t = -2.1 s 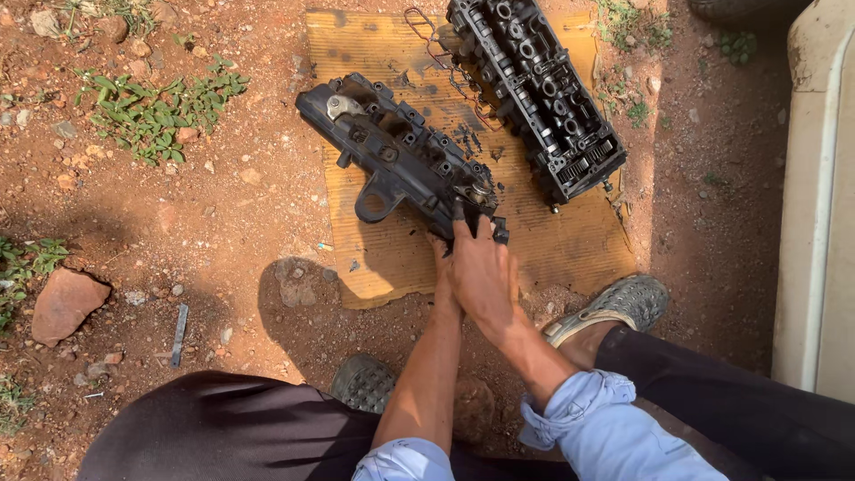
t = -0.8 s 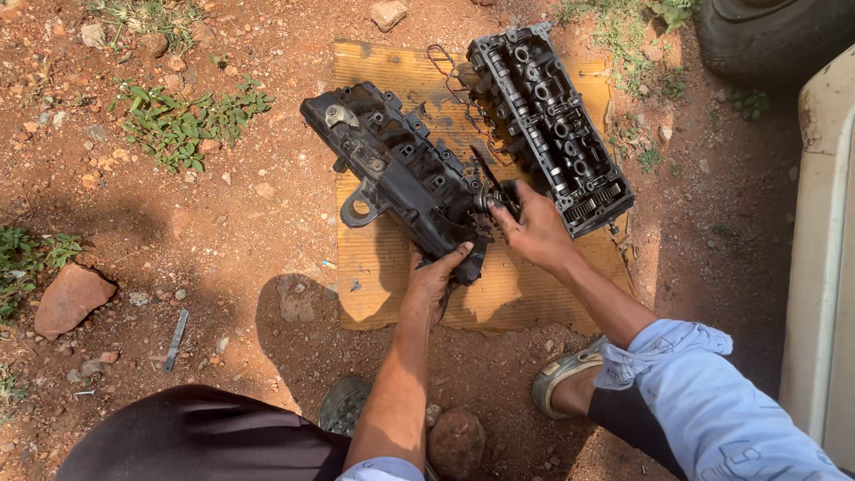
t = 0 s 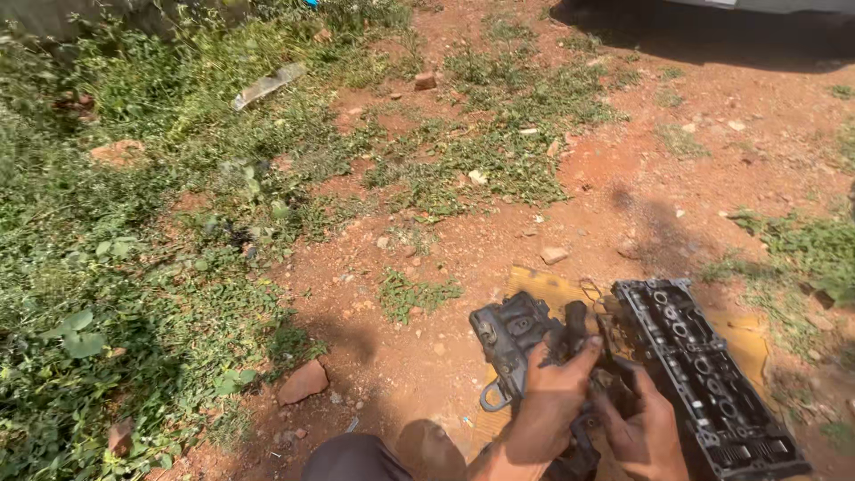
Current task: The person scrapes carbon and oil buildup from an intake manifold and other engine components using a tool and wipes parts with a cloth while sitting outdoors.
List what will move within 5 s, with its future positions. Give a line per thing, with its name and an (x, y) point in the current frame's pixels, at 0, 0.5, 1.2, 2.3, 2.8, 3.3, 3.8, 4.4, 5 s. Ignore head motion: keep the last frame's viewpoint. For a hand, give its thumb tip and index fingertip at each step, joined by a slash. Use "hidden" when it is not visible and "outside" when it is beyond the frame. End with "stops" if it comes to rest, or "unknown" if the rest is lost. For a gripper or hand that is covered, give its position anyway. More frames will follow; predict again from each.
curved carbon-coated metal pipe: (574, 331) (539, 279) (516, 275) (478, 256) (463, 252) (464, 255) (465, 253) (457, 248) (479, 261)
flat metal scraper blade: (608, 343) (658, 291) (574, 263) (522, 230) (510, 237) (512, 235) (509, 229) (480, 267) (518, 233)
left hand: (593, 338)/(590, 333) (557, 316)/(537, 264) (531, 339)/(508, 258) (497, 318)/(473, 239) (481, 306)/(461, 235) (473, 302)/(430, 225) (467, 300)/(415, 218) (458, 292)/(414, 215) (459, 298)/(437, 232)
right hand: (596, 392)/(604, 359) (674, 328)/(648, 307) (573, 283)/(573, 295) (533, 243)/(544, 264) (521, 248)/(540, 276) (523, 249)/(536, 270) (522, 246)/(532, 270) (497, 279)/(511, 289) (534, 255)/(535, 251)

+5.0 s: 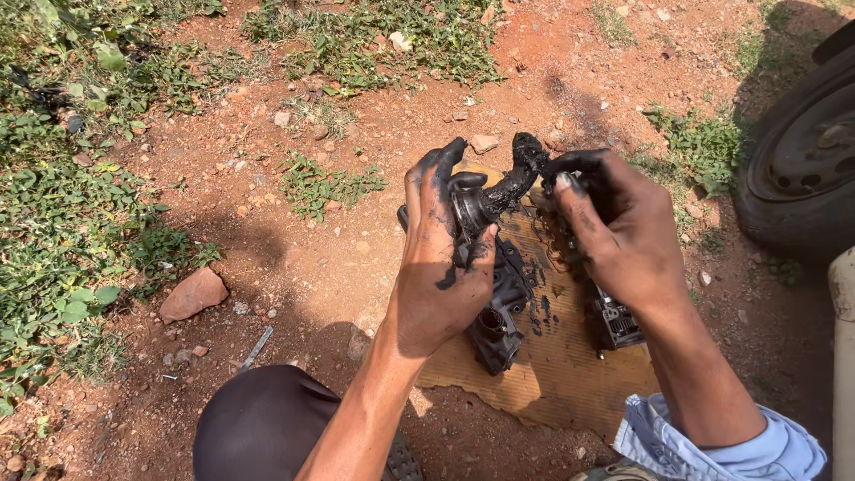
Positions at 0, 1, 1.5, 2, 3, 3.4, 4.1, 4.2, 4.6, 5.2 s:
curved carbon-coated metal pipe: (508, 188) (545, 198) (543, 199) (544, 199) (540, 186) (531, 189) (529, 199) (529, 195) (530, 189) (443, 157)
flat metal scraper blade: (545, 167) (584, 170) (558, 195) (558, 204) (541, 204) (541, 188) (553, 203) (542, 210) (530, 218) (446, 349)
left hand: (481, 230)/(466, 152) (531, 247)/(511, 188) (533, 248)/(514, 195) (530, 247)/(496, 187) (523, 221)/(515, 179) (492, 208)/(511, 187) (480, 203)/(523, 202) (477, 201)/(516, 196) (477, 200)/(507, 188) (398, 169)/(428, 170)
right hand: (561, 190)/(561, 187) (603, 180)/(605, 197) (587, 215)/(593, 210) (576, 219)/(584, 211) (567, 207)/(573, 227) (563, 205)/(568, 218) (564, 216)/(566, 227) (560, 223)/(557, 225) (545, 231)/(551, 230) (451, 357)/(442, 337)

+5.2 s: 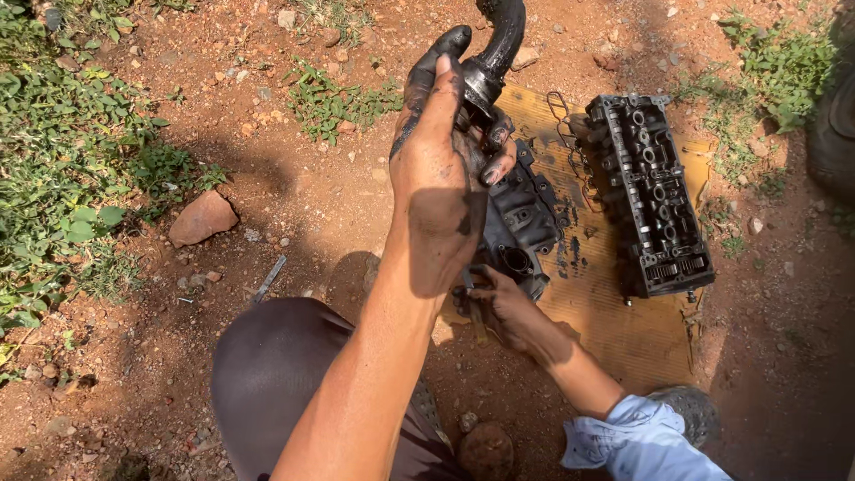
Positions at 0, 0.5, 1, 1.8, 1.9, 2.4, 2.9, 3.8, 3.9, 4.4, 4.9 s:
curved carbon-coated metal pipe: (498, 53) (524, 59) (516, 73) (536, 88) (549, 91) (601, 121) (605, 126) (607, 119) (613, 107) (650, 114) (644, 146)
flat metal scraper blade: (468, 283) (472, 292) (476, 300) (478, 332) (495, 313) (702, 77) (664, 101) (602, 158) (604, 143) (652, 135) (663, 119)
left hand: (439, 68)/(476, 72) (467, 72)/(503, 107) (464, 90)/(494, 88) (481, 93)/(517, 82) (492, 92)/(529, 88) (530, 114)/(572, 133) (532, 117)/(577, 141) (508, 92)/(571, 119) (513, 97)/(574, 108) (597, 114)/(601, 85) (613, 152)/(610, 137)
right hand: (472, 292)/(464, 270) (460, 328)/(461, 300) (485, 331)/(479, 310) (509, 366)/(507, 350) (532, 330)/(525, 322) (734, 124)/(711, 129) (662, 150)/(652, 157) (630, 185)/(630, 203) (632, 184)/(628, 196) (702, 172)/(712, 150) (724, 163)/(728, 122)

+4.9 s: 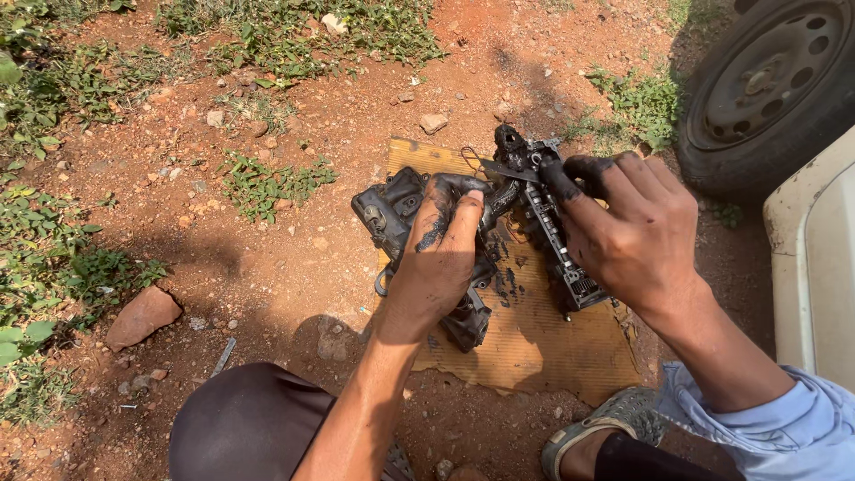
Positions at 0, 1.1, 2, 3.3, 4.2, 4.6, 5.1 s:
curved carbon-coated metal pipe: (504, 192) (476, 222) (479, 237) (476, 219) (470, 196) (492, 199) (489, 195)
flat metal scraper blade: (510, 171) (513, 179) (515, 201) (517, 181) (527, 185) (496, 179) (512, 173)
left hand: (480, 201)/(480, 189) (413, 198)/(441, 194) (420, 224)/(427, 225) (449, 225)/(435, 217) (488, 224)/(446, 182) (506, 229)/(467, 196) (504, 230)/(467, 207)
right hand: (563, 197)/(553, 168) (545, 204)/(542, 173) (559, 222)/(554, 190) (559, 205)/(547, 176) (551, 201)/(559, 188) (535, 206)/(559, 212) (534, 208)/(559, 215)

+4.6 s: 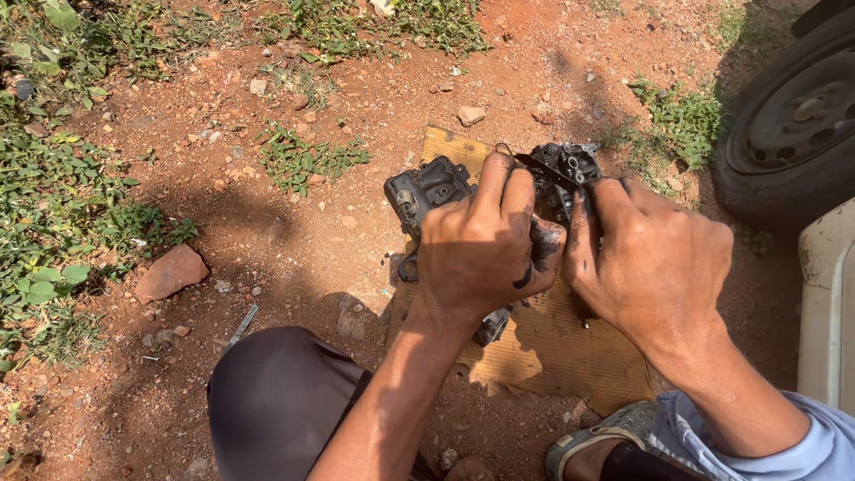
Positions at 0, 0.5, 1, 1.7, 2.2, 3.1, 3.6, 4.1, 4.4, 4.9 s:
curved carbon-coated metal pipe: (545, 190) (541, 186) (524, 185) (520, 192) (518, 184) (524, 192) (522, 178) (524, 179) (518, 192) (454, 161)
flat metal scraper blade: (548, 171) (565, 167) (568, 166) (546, 190) (565, 188) (542, 207) (558, 189) (539, 201) (559, 190) (507, 233)
left hand: (554, 221)/(520, 184) (550, 223)/(517, 195) (540, 227)/(504, 179) (532, 225)/(499, 189) (531, 219)/(501, 183) (536, 224)/(505, 184) (539, 217)/(506, 188) (534, 221)/(506, 193) (535, 223)/(494, 178) (408, 165)/(406, 172)
right hand: (585, 202)/(609, 211) (583, 204)/(608, 213) (610, 190)/(631, 210) (578, 223)/(601, 225) (591, 216)/(615, 226) (576, 226)/(587, 234) (581, 225)/(609, 241) (562, 227)/(583, 234) (574, 213)/(568, 227) (525, 254)/(515, 267)

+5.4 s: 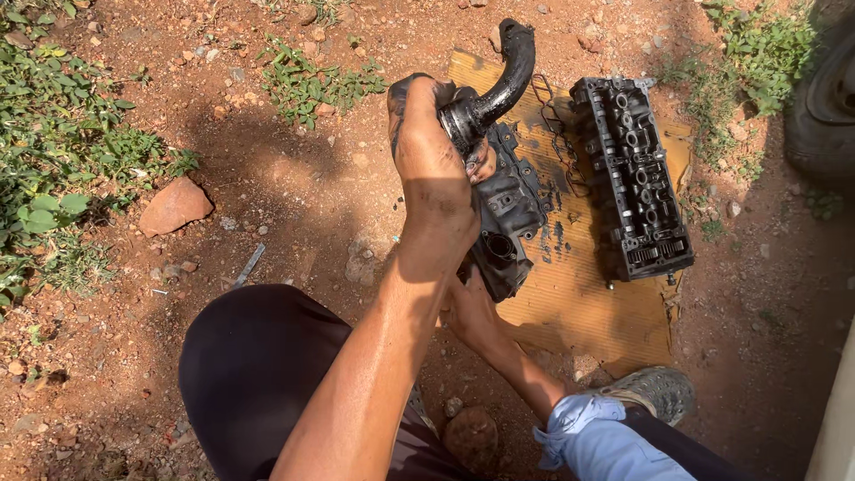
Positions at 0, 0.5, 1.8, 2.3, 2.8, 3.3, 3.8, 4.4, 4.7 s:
curved carbon-coated metal pipe: (502, 94) (503, 71) (581, 96) (604, 94) (605, 102) (636, 91) (598, 93) (600, 90) (622, 92)
flat metal scraper blade: (491, 245) (456, 277) (587, 129) (605, 127) (606, 123) (614, 130) (611, 176) (609, 188) (590, 186)
left hand: (429, 83)/(463, 98) (459, 67)/(489, 77) (506, 76)/(582, 131) (512, 91)/(595, 131) (495, 87)/(589, 150) (595, 165)/(591, 93) (491, 90)/(546, 77) (518, 101)/(551, 68) (545, 127)/(585, 86)
right hand: (447, 307)/(443, 278) (490, 332)/(443, 314) (606, 134)/(610, 141) (615, 158)/(611, 164) (643, 167)/(645, 184) (638, 173)/(645, 200) (660, 207)/(675, 215) (654, 220)/(666, 228) (629, 228)/(636, 247)

